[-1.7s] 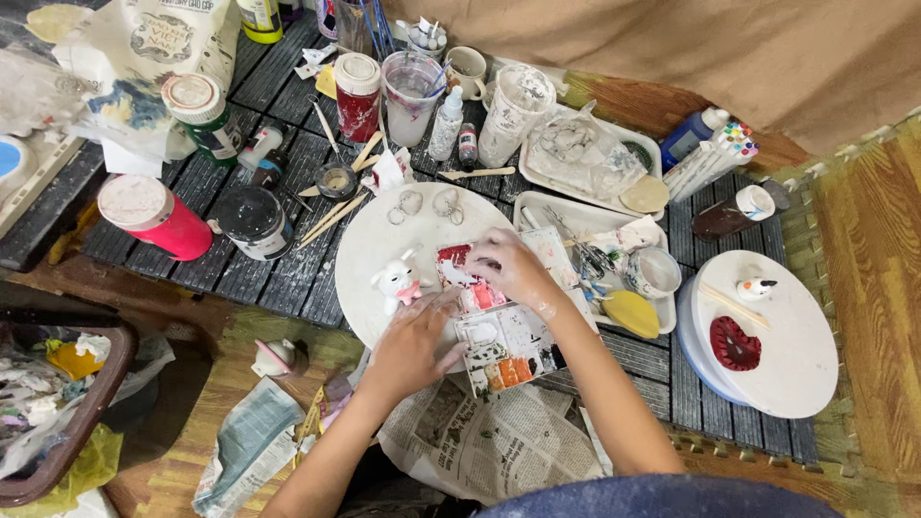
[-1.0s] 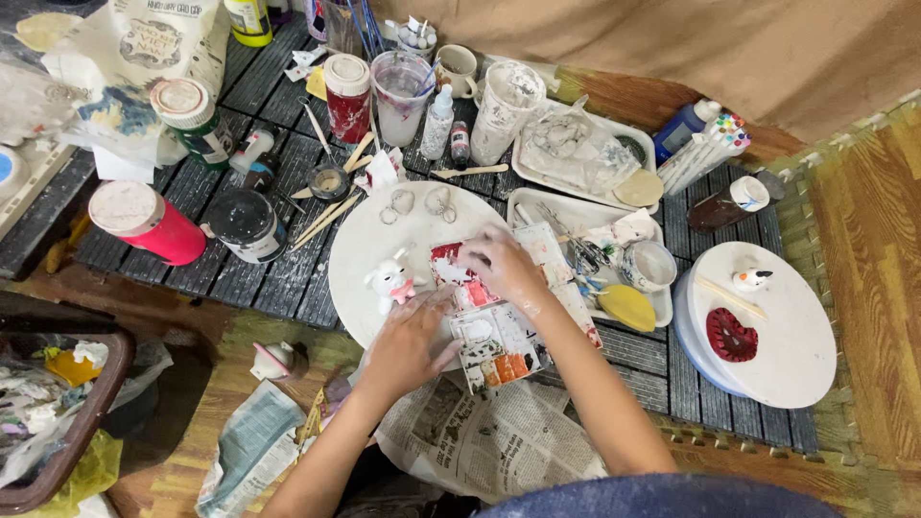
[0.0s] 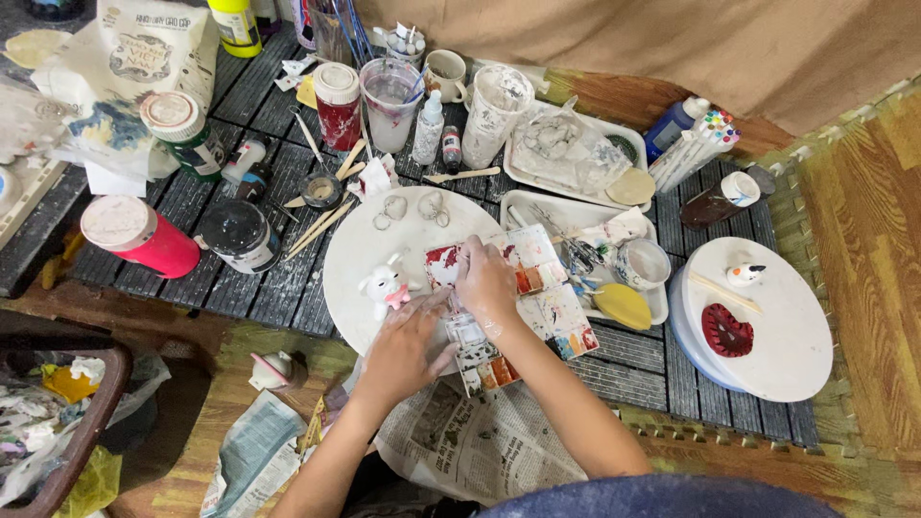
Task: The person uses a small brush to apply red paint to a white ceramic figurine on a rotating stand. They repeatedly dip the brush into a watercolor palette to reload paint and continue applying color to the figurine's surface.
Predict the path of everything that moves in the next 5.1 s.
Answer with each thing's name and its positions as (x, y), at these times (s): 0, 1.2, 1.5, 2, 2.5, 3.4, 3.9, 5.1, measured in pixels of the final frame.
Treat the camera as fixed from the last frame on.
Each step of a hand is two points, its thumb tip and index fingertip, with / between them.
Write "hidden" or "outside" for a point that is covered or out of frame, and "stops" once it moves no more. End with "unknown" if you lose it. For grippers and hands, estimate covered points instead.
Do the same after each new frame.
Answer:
right hand: (462, 254)/(468, 251) (458, 257)/(461, 249) (459, 256)/(459, 243) (471, 263)/(473, 253) (447, 260)/(463, 254) (458, 255)/(461, 249) (444, 252)/(453, 250) (435, 255)/(447, 249)

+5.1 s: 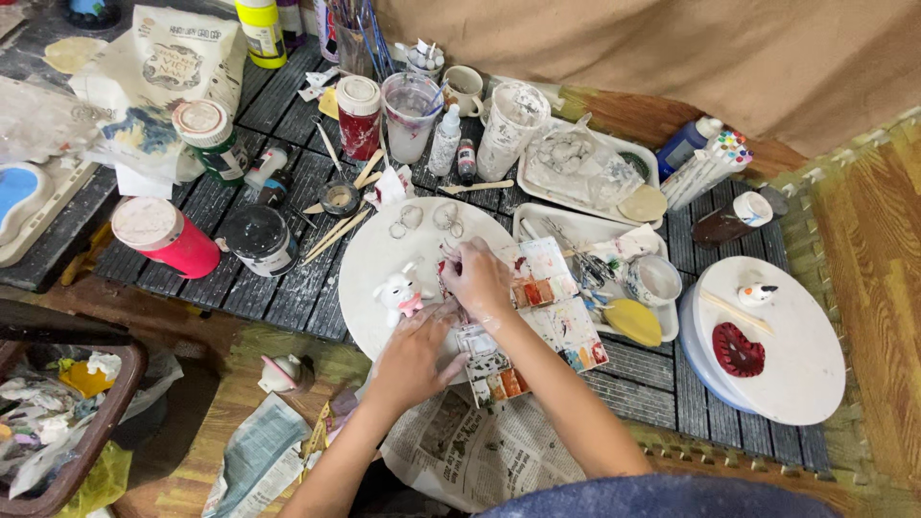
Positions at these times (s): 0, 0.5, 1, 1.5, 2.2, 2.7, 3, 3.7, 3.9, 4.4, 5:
white watercolor palette: (518, 321) (518, 322) (513, 324) (512, 327) (509, 341) stops
small thin brush: hidden (472, 263) (544, 274) (498, 274) (491, 272) (486, 270) (485, 270) (483, 271) (481, 272) (492, 279) (488, 283)
right hand: (448, 264)/(459, 259) (461, 270)/(469, 265) (527, 278)/(530, 268) (484, 276)/(488, 268) (459, 272)/(460, 268) (474, 269)/(475, 267) (451, 272)/(453, 268) (461, 280)/(465, 273) (464, 279)/(467, 274) (475, 286)/(481, 279) (470, 288)/(477, 281)

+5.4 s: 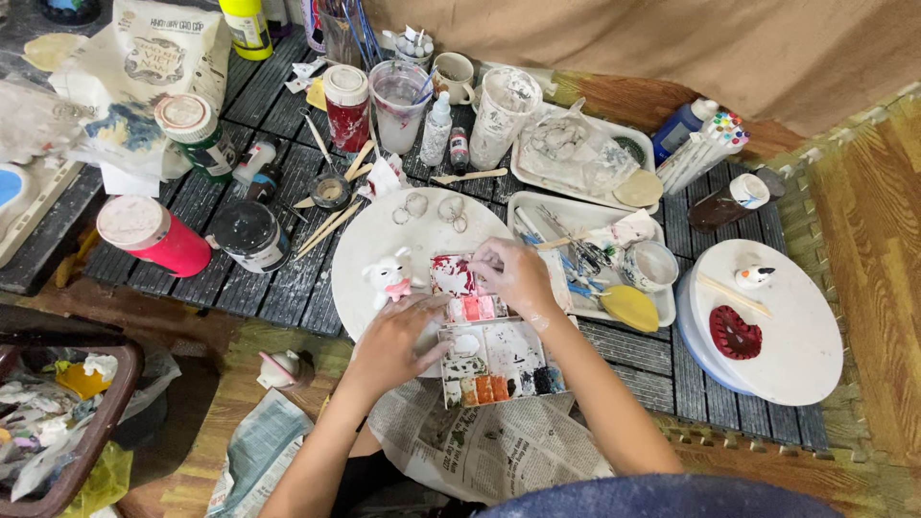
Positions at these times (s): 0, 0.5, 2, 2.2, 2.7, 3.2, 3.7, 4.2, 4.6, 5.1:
small thin brush: (488, 265) (489, 270) (481, 270) (476, 277) (481, 269) (487, 266) (522, 279) (532, 266) (497, 275) (497, 275)
right hand: (469, 269)/(479, 262) (472, 270)/(481, 264) (462, 269)/(475, 265) (460, 279)/(471, 274) (463, 272)/(474, 274) (469, 270)/(479, 267) (509, 283)/(508, 274) (510, 271)/(518, 265) (484, 278)/(486, 272) (478, 285)/(484, 278)

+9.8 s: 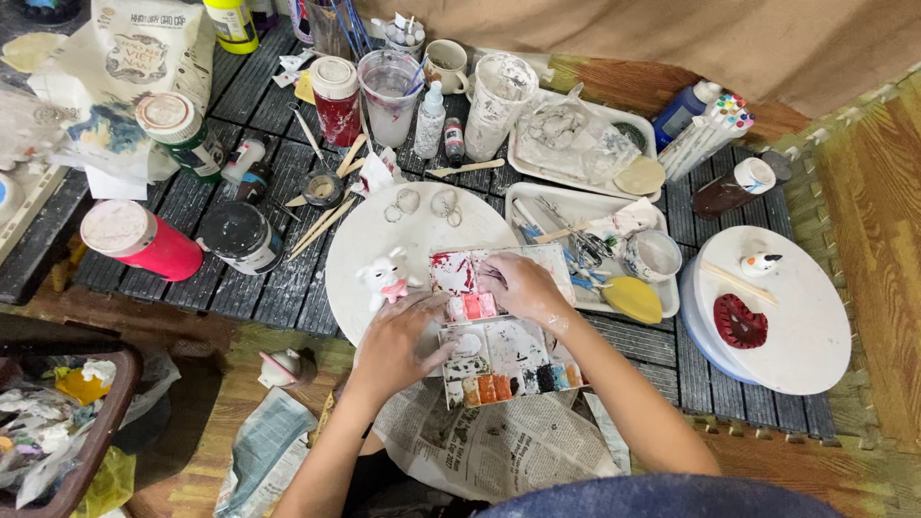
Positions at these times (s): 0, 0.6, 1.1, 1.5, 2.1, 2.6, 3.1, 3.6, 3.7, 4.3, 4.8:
small thin brush: (492, 275) (521, 268) (510, 271) (499, 272) (497, 277) (493, 286) (494, 274) (496, 268) (495, 271) (482, 282) hidden
left hand: (457, 344)/(444, 301) (455, 345)/(440, 305) (455, 344)/(443, 302) (454, 343)/(444, 305) (453, 346)/(439, 307) (453, 346)/(439, 312) (452, 347)/(442, 306) (451, 348)/(441, 312) (452, 346)/(439, 313) (444, 347)/(436, 318) (441, 346)/(432, 317)
right hand: (481, 281)/(488, 275) (504, 269)/(500, 263) (490, 271)/(491, 262) (484, 277)/(488, 272) (477, 287)/(485, 282) (476, 294)/(482, 288) (477, 293)/(480, 286) (481, 288)/(483, 277) (480, 285)/(478, 276) (470, 301)/(463, 293) (474, 303)/(457, 290)

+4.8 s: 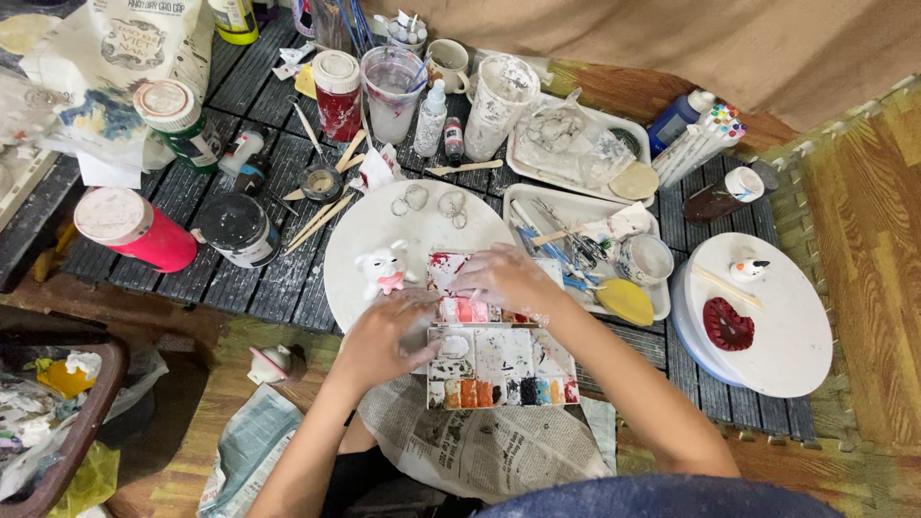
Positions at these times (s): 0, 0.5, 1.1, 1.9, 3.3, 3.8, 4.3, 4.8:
small thin brush: hidden hidden hidden (518, 279) (502, 280) (516, 284) (571, 381) (569, 313)
right hand: (471, 303)/(454, 290) (461, 292)/(449, 286) (448, 291)/(445, 281) (512, 296)/(516, 274) (495, 289)/(496, 280) (506, 291)/(506, 285) (542, 384)/(543, 382) (555, 305)/(551, 296)

